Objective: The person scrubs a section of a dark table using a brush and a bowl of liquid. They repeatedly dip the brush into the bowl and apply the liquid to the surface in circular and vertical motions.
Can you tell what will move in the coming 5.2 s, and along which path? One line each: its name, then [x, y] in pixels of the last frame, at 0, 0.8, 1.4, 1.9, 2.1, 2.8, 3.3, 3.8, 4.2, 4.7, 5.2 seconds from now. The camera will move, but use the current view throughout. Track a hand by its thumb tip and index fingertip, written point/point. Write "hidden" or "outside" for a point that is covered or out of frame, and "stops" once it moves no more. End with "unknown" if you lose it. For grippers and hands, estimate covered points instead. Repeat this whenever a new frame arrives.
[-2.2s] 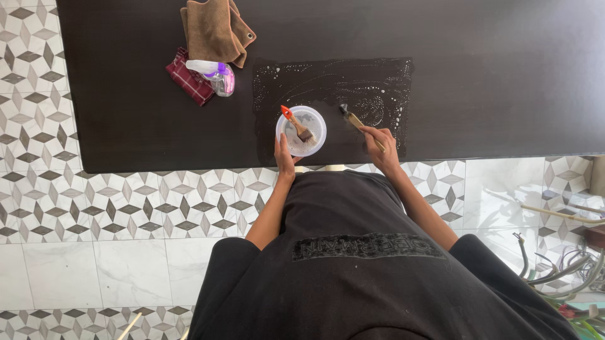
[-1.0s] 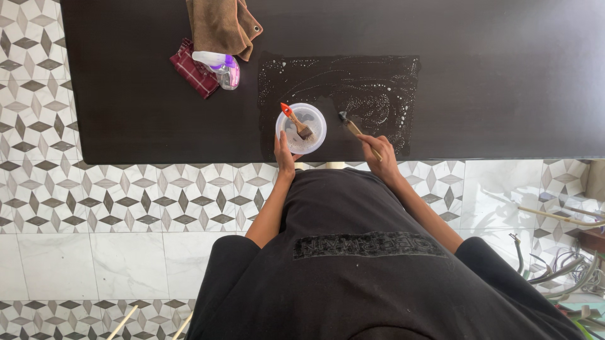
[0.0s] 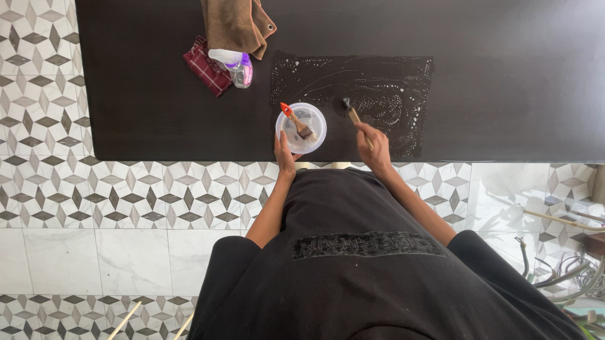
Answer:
translucent plastic bowl: [301, 128] [300, 128] [280, 126] [271, 126] [271, 127] [277, 127] [276, 128] [277, 129] [279, 130] [282, 128] [322, 127]
long wooden brush with black bristles: [358, 124] [355, 123] [352, 124] [344, 131] [348, 134] [349, 150] [349, 159] [350, 164] [349, 161] [360, 160] [346, 132]
paintbrush with red-tipped handle: [297, 122] [296, 121] [275, 121] [266, 121] [266, 122] [272, 122] [271, 123] [273, 124] [275, 126] [277, 122] [319, 119]
left hand: [281, 132]/[281, 125] [281, 132]/[280, 125] [261, 134]/[260, 129] [254, 136]/[252, 131] [253, 137]/[252, 132] [258, 136]/[259, 130] [256, 135]/[258, 130] [258, 136]/[258, 132] [261, 138]/[262, 132] [263, 135]/[263, 129] [303, 130]/[302, 123]
right hand: [360, 131]/[356, 124] [359, 128]/[352, 123] [356, 131]/[351, 125] [351, 136]/[345, 133] [356, 136]/[350, 134] [360, 156]/[354, 152] [361, 162]/[353, 160] [360, 168]/[354, 166] [359, 168]/[351, 164] [369, 162]/[362, 159] [350, 139]/[346, 135]

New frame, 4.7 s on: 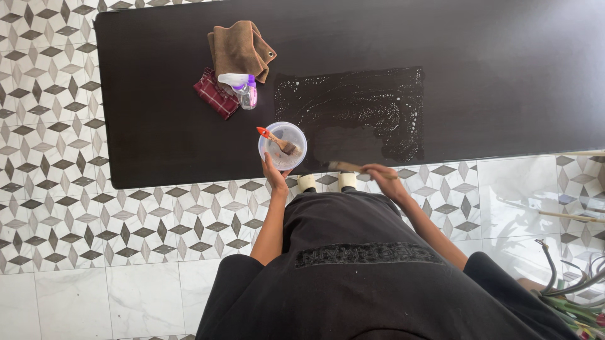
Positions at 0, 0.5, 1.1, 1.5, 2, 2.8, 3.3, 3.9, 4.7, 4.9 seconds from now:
translucent plastic bowl: [283, 146] [321, 142] [300, 140] [296, 141] [300, 140] [290, 142] [292, 143] [293, 141] [297, 141] [299, 138]
long wooden brush with black bristles: [361, 170] [344, 143] [393, 148] [393, 152] [391, 142] [377, 138] [374, 145] [379, 150] [411, 153] [415, 164]
paintbrush with red-tipped handle: [278, 141] [317, 134] [296, 136] [293, 135] [297, 134] [286, 137] [289, 138] [290, 137] [294, 135] [296, 133]
left hand: [265, 154]/[265, 149] [303, 146]/[301, 139] [282, 147]/[280, 142] [279, 147]/[279, 142] [282, 145]/[281, 141] [273, 150]/[273, 146] [275, 150]/[275, 146] [276, 149]/[275, 145] [279, 147]/[279, 143] [281, 145]/[281, 141]
right hand: [370, 171]/[363, 169] [349, 150]/[344, 147] [407, 154]/[402, 145] [405, 159]/[401, 152] [402, 147]/[399, 141] [390, 142]/[386, 136] [386, 147]/[381, 143] [394, 152]/[388, 148] [424, 156]/[419, 152] [430, 167]/[424, 163]

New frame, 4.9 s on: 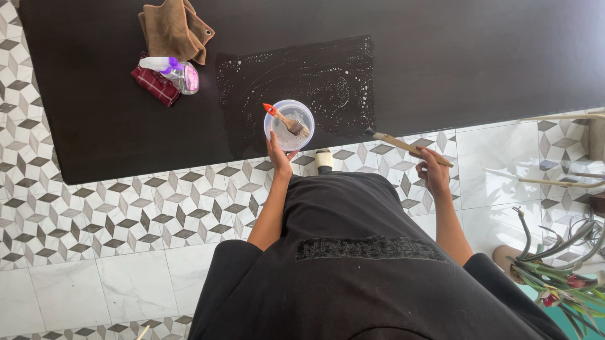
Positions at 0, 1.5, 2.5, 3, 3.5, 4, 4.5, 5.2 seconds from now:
translucent plastic bowl: [289, 125] [255, 126] [261, 126] [263, 126] [267, 126] stops
long wooden brush with black bristles: [408, 148] [365, 139] [363, 147] [365, 147] [363, 137] [372, 133] [368, 131] [367, 127]
paintbrush with red-tipped handle: [285, 120] [250, 122] [256, 121] [258, 122] [262, 122] stops
left hand: [271, 134]/[270, 128] [240, 139]/[242, 136] [245, 138]/[247, 134] [247, 138]/[248, 134] [250, 138]/[250, 133] stops
right hand: [424, 151]/[418, 147] [379, 140]/[373, 137] [377, 148]/[371, 144] [378, 147]/[372, 144] [377, 138]/[371, 135] [385, 134]/[379, 130] [381, 131]/[376, 128] [381, 127]/[375, 125]

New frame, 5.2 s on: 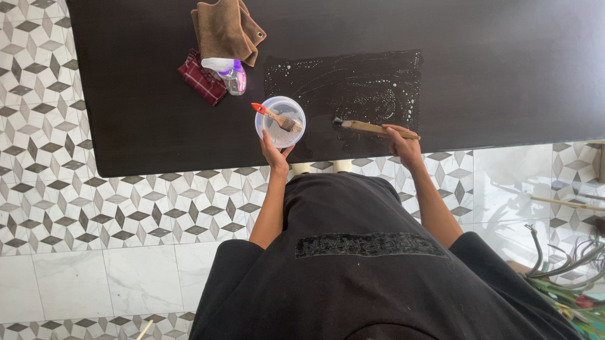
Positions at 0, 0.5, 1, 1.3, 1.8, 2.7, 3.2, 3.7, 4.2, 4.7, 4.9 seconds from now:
long wooden brush with black bristles: [376, 129] [374, 125] [371, 121] [379, 120] [370, 121] [335, 144] [354, 153] [370, 136] [348, 144] [359, 146] [376, 142]
right hand: [390, 130]/[385, 127] [387, 126]/[381, 124] [384, 121]/[378, 119] [393, 120]/[387, 117] [382, 120]/[376, 118] [343, 154]/[336, 146] [360, 154]/[356, 149] [376, 141]/[373, 135] [351, 156]/[346, 145] [362, 154]/[359, 146] [377, 151]/[376, 143]

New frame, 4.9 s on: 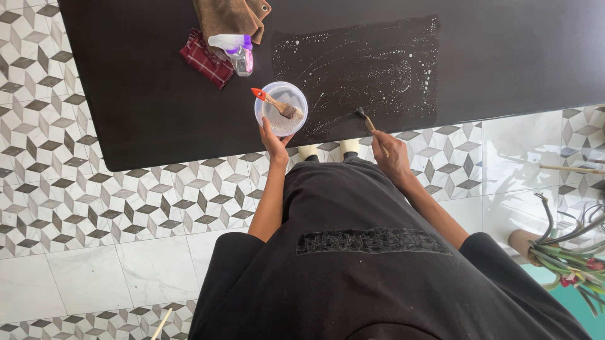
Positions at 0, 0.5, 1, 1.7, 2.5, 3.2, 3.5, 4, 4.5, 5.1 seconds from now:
long wooden brush with black bristles: [373, 131] [349, 150] [347, 144] [355, 147] [359, 153] [410, 88] [401, 65] [398, 71] [365, 92] [318, 113]
right hand: [375, 141]/[373, 132] [352, 154]/[346, 148] [353, 147]/[350, 144] [357, 154]/[352, 146] [360, 156]/[355, 151] [412, 93]/[411, 88] [401, 71]/[401, 64] [397, 74]/[398, 71] [364, 100]/[364, 94] [321, 118]/[317, 111]

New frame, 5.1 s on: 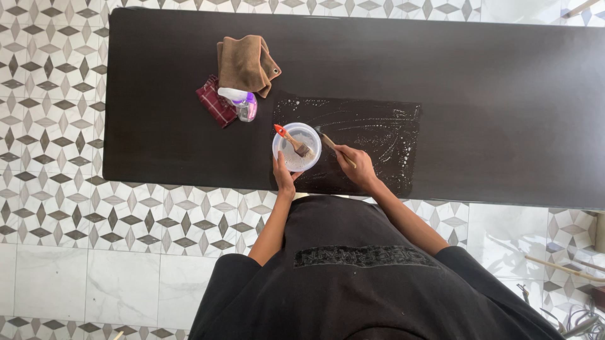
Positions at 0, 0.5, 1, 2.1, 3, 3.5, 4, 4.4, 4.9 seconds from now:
translucent plastic bowl: [297, 147] [311, 144] [344, 161] [336, 158] [312, 146] [296, 152] [286, 158] stops
long wooden brush with black bristles: [336, 148] [371, 138] [371, 147] [356, 145] [330, 122] [312, 128] [298, 136] stops
paintbrush with red-tipped handle: [293, 142] [308, 139] [331, 155] [334, 136] [353, 143] [351, 139] [353, 122] [344, 118] [343, 161]
left hand: [278, 152]/[278, 147] [292, 148]/[292, 143] [323, 153]/[325, 148] [314, 151]/[318, 145] [291, 149]/[293, 144] [276, 154]/[277, 150] [267, 163]/[268, 156] stops
right hand: [338, 153]/[335, 146] [388, 133]/[378, 136] [370, 136]/[382, 125] [330, 131]/[335, 129] [376, 134]/[363, 140] [365, 134]/[358, 136] [352, 126]/[354, 117] [340, 126]/[337, 116] [342, 166]/[340, 163]

